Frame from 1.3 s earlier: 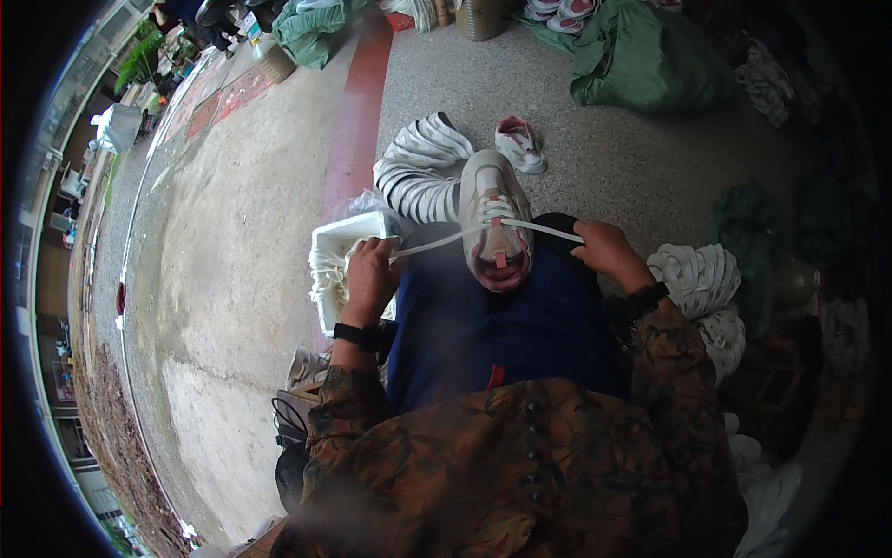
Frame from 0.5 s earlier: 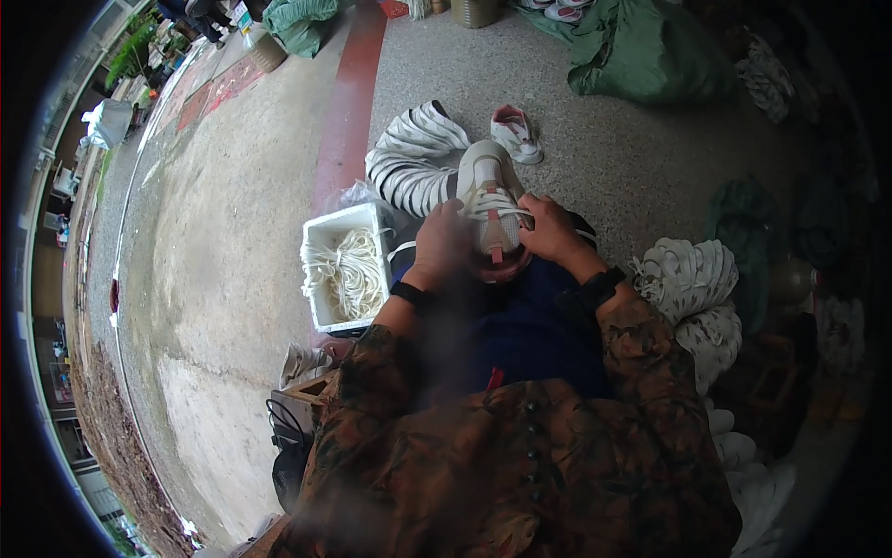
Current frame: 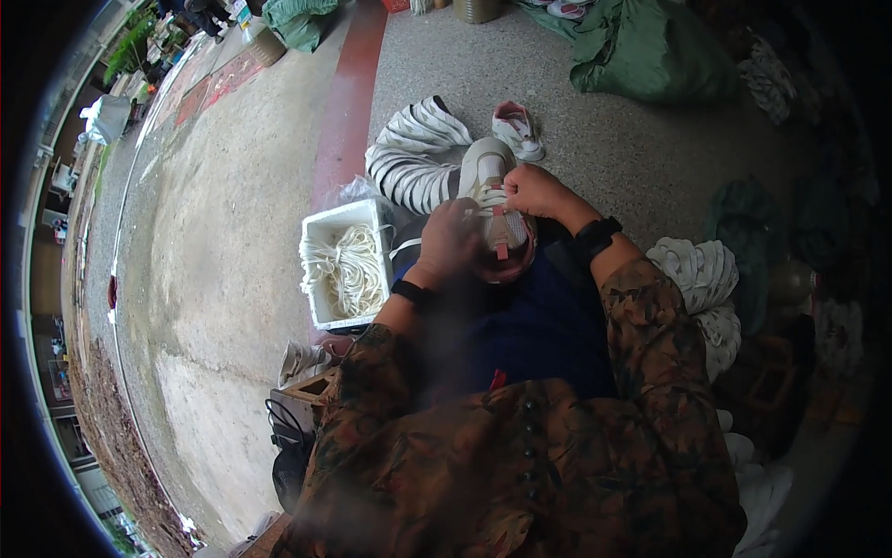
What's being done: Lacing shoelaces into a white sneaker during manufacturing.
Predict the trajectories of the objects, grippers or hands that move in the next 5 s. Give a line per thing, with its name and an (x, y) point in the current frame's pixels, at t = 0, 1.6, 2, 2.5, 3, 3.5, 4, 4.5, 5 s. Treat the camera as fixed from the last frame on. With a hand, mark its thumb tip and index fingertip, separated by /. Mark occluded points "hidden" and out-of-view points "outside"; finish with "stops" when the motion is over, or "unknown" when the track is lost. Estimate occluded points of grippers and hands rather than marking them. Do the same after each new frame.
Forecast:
left hand: (474, 231)/(474, 208) (481, 225)/(476, 222) (473, 226)/(475, 221) (444, 226)/(446, 227) (305, 278)/(305, 276) (309, 242)/(314, 251) (473, 247)/(468, 251) (462, 214)/(460, 221) (465, 215)/(459, 220)
right hand: (505, 207)/(517, 201) (516, 219)/(504, 216) (517, 212)/(514, 206) (529, 221)/(518, 215) (661, 239)/(660, 237) (663, 250)/(667, 255) (530, 217)/(530, 217) (526, 211)/(532, 216) (519, 220)/(527, 216)

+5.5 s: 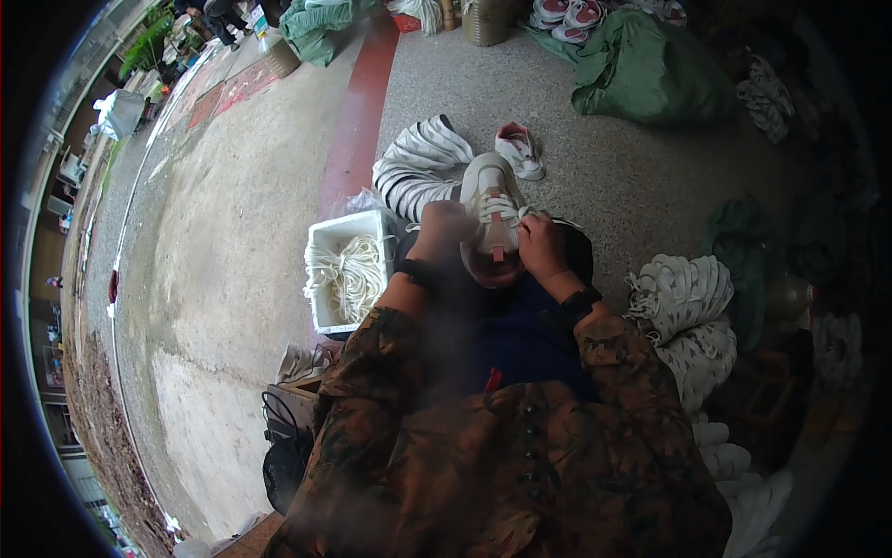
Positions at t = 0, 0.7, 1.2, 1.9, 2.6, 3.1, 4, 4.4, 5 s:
white and pink sneaker upper: (493, 219) (492, 205) (492, 202) (500, 212) (500, 199) (496, 220) stops
white shoelace: (496, 209) (497, 206) (498, 206) (514, 212) (515, 206) (501, 225) stops
left hand: (474, 225)/(467, 226) (471, 230)/(468, 234) (469, 234)/(465, 239) (501, 242)/(497, 240) (526, 244)/(514, 240) (400, 250)/(393, 251) (462, 257)/(465, 240) (443, 259)/(450, 236) (342, 268)/(343, 263)
right hand: (521, 225)/(523, 227) (483, 235)/(487, 231) (483, 239)/(484, 237) (575, 197)/(572, 210) (564, 201)/(563, 216) (618, 230)/(624, 250) (616, 253)/(618, 253) (635, 235)/(639, 236) (577, 226)/(576, 226)

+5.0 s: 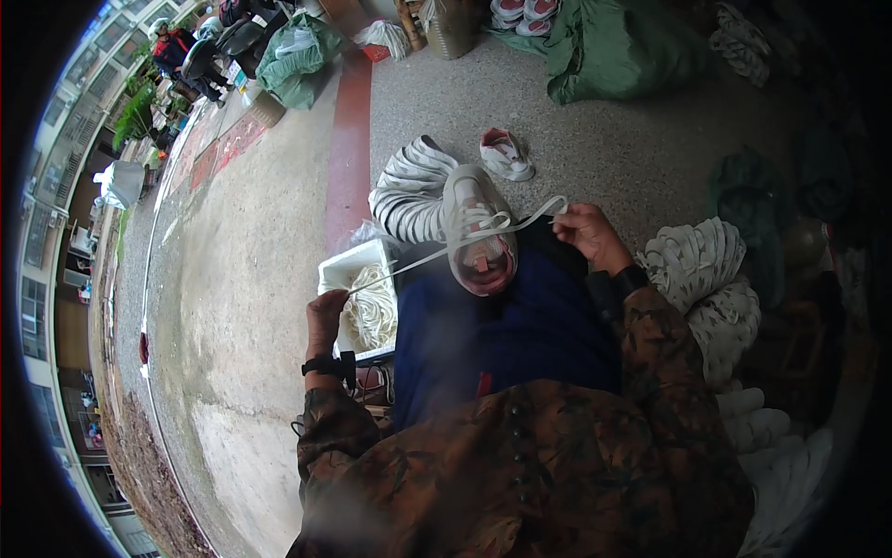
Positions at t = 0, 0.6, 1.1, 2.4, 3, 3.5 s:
white and pink sneaker upper: (478, 230) (481, 230) (475, 229) (471, 216) stops
left hand: (346, 299)/(347, 295) (393, 273)/(393, 282) (456, 255)/(458, 258) (458, 243)/(452, 247) (467, 248)/(458, 254) (465, 253)/(459, 254)
right hand: (558, 217)/(558, 217) (509, 235)/(515, 234) (502, 233)/(510, 233) (474, 255)/(465, 255) (474, 255)/(461, 251) (466, 248)/(468, 250)

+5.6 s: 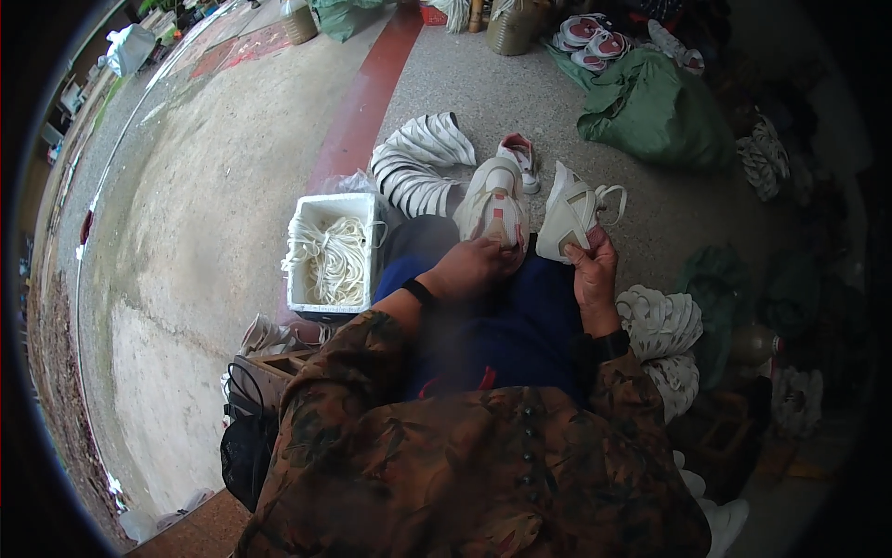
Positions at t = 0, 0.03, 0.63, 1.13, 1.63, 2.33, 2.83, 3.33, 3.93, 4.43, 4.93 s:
white and pink sneaker upper: (570, 215) (569, 216) (588, 205) (504, 211) hidden hidden hidden hidden hidden hidden hidden
white shoelace: (602, 202) (601, 202) (622, 212) (507, 212) hidden hidden hidden hidden hidden hidden hidden
white and pink sneaker upper: (493, 209) (494, 209) (429, 189) (456, 188) (498, 213) (495, 211) (496, 225) stops
white shoelace: hidden hidden hidden hidden hidden hidden hidden (374, 237) (371, 227) (482, 255) (529, 283)
left hand: (496, 277)/(516, 264) (496, 276)/(517, 263) (421, 224)/(414, 221) (437, 240)/(433, 229) (505, 283)/(497, 280) (513, 245)/(504, 212) (374, 243)/(365, 233) (379, 263)/(377, 255) (417, 235)/(421, 228) (376, 194)/(383, 191) (450, 254)/(449, 225)
right hand: (567, 248)/(578, 219) (567, 248)/(577, 218) (561, 248)/(573, 231) (486, 266)/(480, 260) (520, 222)/(532, 208) (509, 244)/(521, 214) (555, 251)/(563, 238) (552, 253)/(561, 238) (530, 253)/(538, 229) (591, 302)/(588, 296) (579, 291)/(581, 291)

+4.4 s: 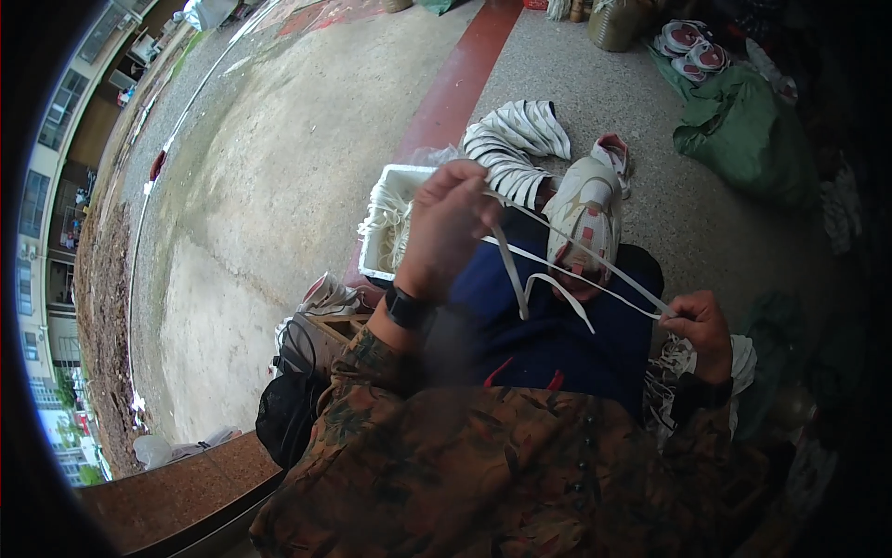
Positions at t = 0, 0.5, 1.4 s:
white shoelace: (571, 265) (610, 301) (559, 259)
left hand: (472, 183)/(480, 181) (536, 254)/(541, 225) (488, 231)/(482, 220)
right hand: (664, 333)/(662, 325) (655, 320)/(658, 319) (634, 289)/(631, 296)

